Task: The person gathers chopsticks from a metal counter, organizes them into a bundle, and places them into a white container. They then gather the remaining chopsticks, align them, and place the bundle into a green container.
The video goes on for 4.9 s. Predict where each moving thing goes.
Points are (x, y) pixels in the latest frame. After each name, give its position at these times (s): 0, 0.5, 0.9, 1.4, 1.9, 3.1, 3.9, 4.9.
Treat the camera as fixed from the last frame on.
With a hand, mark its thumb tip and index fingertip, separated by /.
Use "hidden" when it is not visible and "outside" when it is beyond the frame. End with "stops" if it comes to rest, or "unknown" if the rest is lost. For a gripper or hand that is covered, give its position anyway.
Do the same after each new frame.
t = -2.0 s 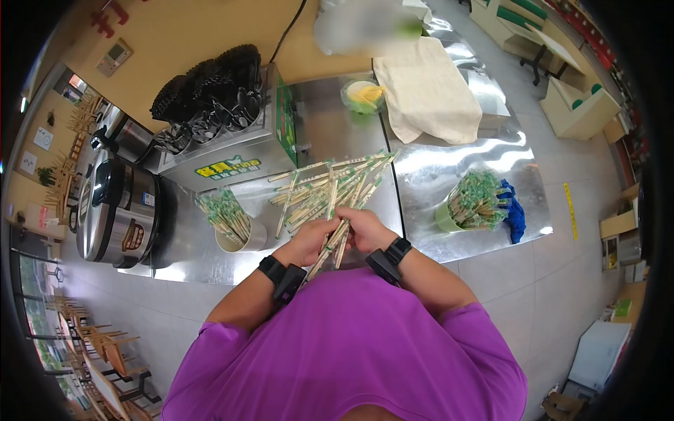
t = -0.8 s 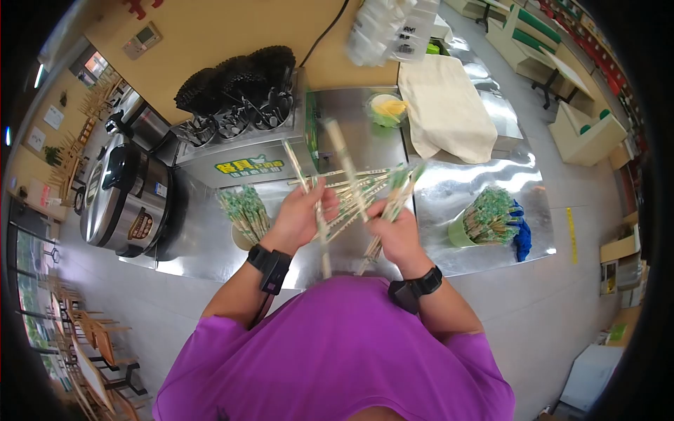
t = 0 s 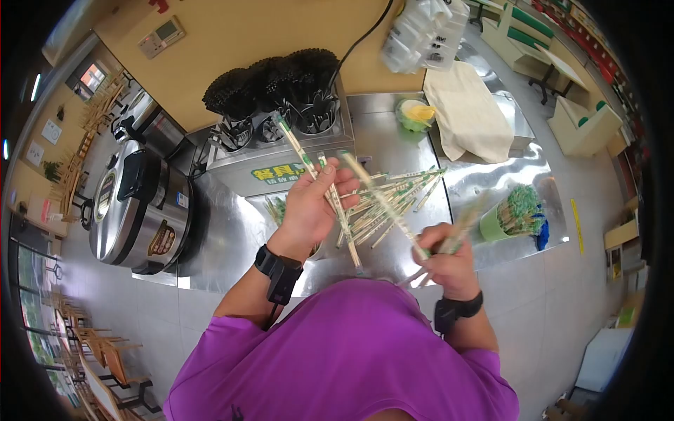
bundle of wrapped chopsticks: (337, 205) (424, 201) (388, 215) (390, 210) (390, 210) (382, 214) (390, 222) (352, 219)
left hand: (328, 168)/(337, 164) (387, 215)/(400, 218) (377, 218)/(385, 208) (375, 218)/(383, 204) (377, 218)/(384, 209) (390, 245)/(387, 222) (387, 255)/(388, 238) (359, 244)/(358, 229)
right hand: (424, 262)/(423, 245) (408, 198)/(397, 198) (391, 202)/(387, 199) (382, 218)/(381, 202) (383, 220)/(386, 201) (391, 204)/(387, 199) (411, 189)/(406, 185) (383, 222)/(407, 202)

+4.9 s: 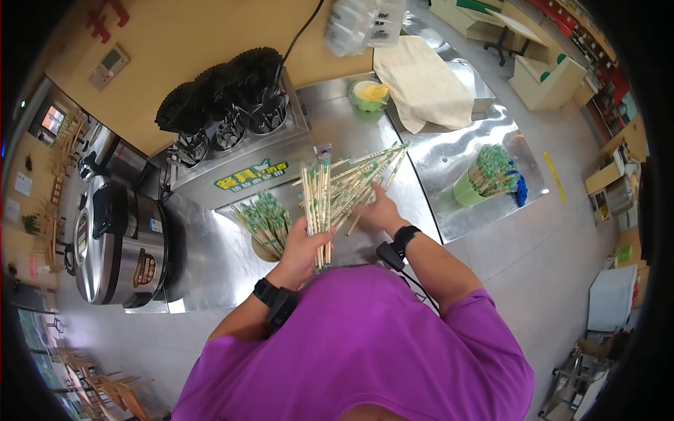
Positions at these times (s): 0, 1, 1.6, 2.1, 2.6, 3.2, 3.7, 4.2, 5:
bundle of wrapped chopsticks: (318, 210) (325, 214) (344, 206) (344, 203) (336, 203) (337, 206) (344, 210) (361, 213) (260, 227)
left hand: (330, 234)/(327, 219) (335, 239)/(332, 226) (353, 233)/(348, 209) (358, 237)/(353, 213) (348, 234)/(345, 203) (345, 236)/(348, 206) (355, 244)/(353, 215) (358, 264)/(365, 232) (283, 248)/(263, 223)
right hand: (353, 208)/(374, 182) (383, 225)/(390, 212) (356, 216)/(369, 203) (352, 211)/(362, 207) (352, 222)/(347, 204) (366, 223)/(352, 193) (372, 195)/(381, 161) (412, 146)/(361, 142) (237, 218)/(242, 213)

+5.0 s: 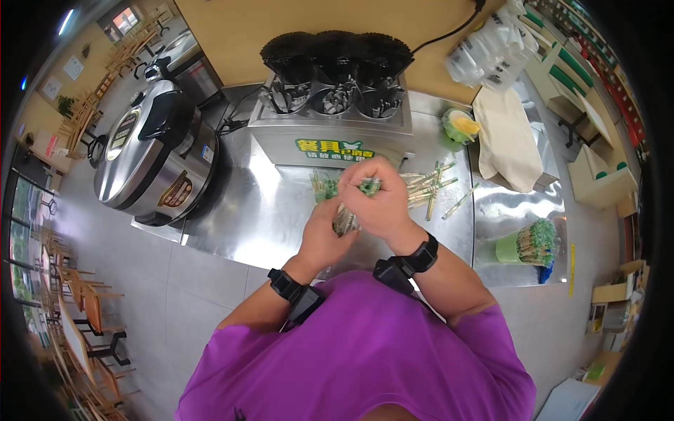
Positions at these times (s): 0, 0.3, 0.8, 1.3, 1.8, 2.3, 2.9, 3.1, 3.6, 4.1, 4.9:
bundle of wrapped chopsticks: (353, 205) (332, 207) (319, 204) hidden hidden hidden hidden hidden hidden hidden hidden
bundle of wrapped chopsticks: (423, 187) (423, 187) (423, 187) (423, 187) (405, 191) (425, 209) (429, 211) (427, 212) (428, 213) (433, 234) (408, 237)
left hand: (357, 233)/(347, 201) (314, 228)/(297, 200) (325, 220)/(317, 173) (308, 230)/(290, 180) (335, 276)/(328, 269) (416, 218)/(410, 185) (422, 198)/(405, 177) (421, 201)/(401, 181) (431, 202)/(414, 182) (426, 248)/(426, 223) (391, 249)/(395, 237)
right hand: (345, 188)/(356, 186) (321, 200)/(327, 196) (308, 214)/(307, 193) (416, 198)/(423, 186) (430, 177)/(452, 171) (435, 220)/(444, 201) (456, 250)/(458, 236) (458, 251)/(459, 237) (457, 252)/(459, 237) (457, 252)/(457, 236) (447, 215)/(463, 209)

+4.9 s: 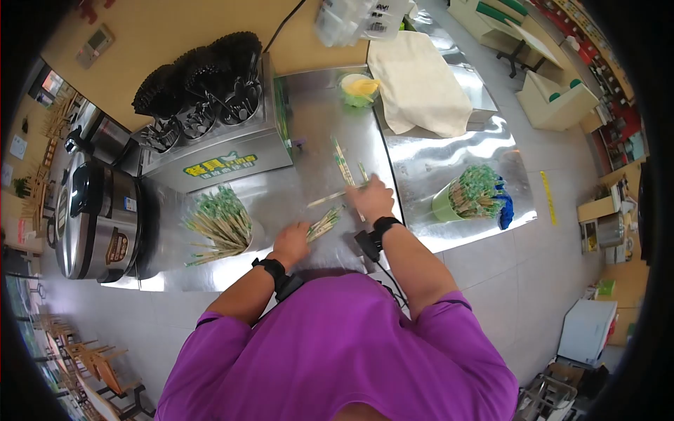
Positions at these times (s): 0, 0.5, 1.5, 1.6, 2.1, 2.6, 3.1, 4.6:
bundle of wrapped chopsticks: (319, 226) (305, 217) (263, 205) (265, 214) (275, 227) (273, 228) (271, 227) (247, 213)
left hand: (304, 244)/(305, 230) (302, 244)/(304, 222) (278, 220)/(283, 205) (279, 232)/(285, 220) (288, 243)/(294, 216) (285, 242)/(287, 217) (279, 240)/(284, 216) (252, 208)/(248, 176)
right hand: (353, 192)/(373, 179) (346, 212)/(351, 206) (310, 217)/(320, 202) (301, 240)/(311, 219) (291, 252)/(302, 223) (301, 255)/(309, 243) (296, 276)/(296, 260) (283, 262)/(276, 249)

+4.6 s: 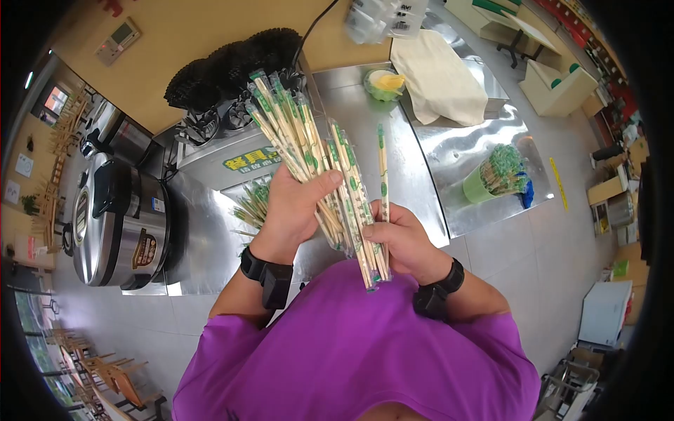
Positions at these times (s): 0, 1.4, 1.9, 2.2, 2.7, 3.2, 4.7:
bundle of wrapped chopsticks: (326, 184) (352, 192) (355, 191) (354, 191) (365, 193) (357, 192) (363, 187)
left hand: (339, 174)/(329, 147) (363, 195)/(366, 173) (362, 198)/(366, 174) (354, 195)/(358, 181) (370, 199)/(371, 190) (360, 195)/(361, 184) (367, 201)/(367, 188)
right hand: (364, 230)/(355, 218) (366, 222)/(361, 195) (368, 226)/(363, 193) (382, 224)/(371, 197) (375, 214)/(375, 192) (369, 229)/(366, 203) (390, 191)/(380, 192)

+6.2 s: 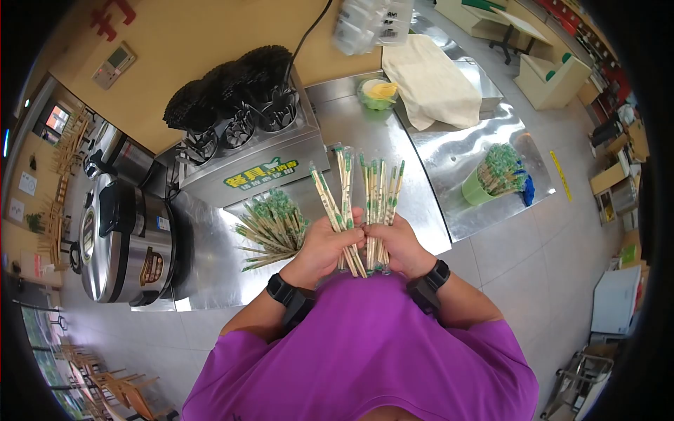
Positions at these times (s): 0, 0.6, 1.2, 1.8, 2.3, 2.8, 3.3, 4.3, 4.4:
left hand: (358, 231)/(360, 212) (358, 228)/(367, 205) (345, 201)/(345, 194) (352, 202)/(352, 197) (352, 201)/(352, 197) (351, 206)/(353, 195) (297, 187)/(300, 182) (345, 210)/(356, 192) (345, 209)/(354, 190)
right hand: (366, 231)/(362, 215) (363, 233)/(356, 210) (372, 234)/(361, 213) (367, 236)/(352, 218) (373, 242)/(351, 224) (365, 249)/(352, 220) (371, 237)/(364, 223) (371, 238)/(362, 210) (369, 239)/(360, 211)

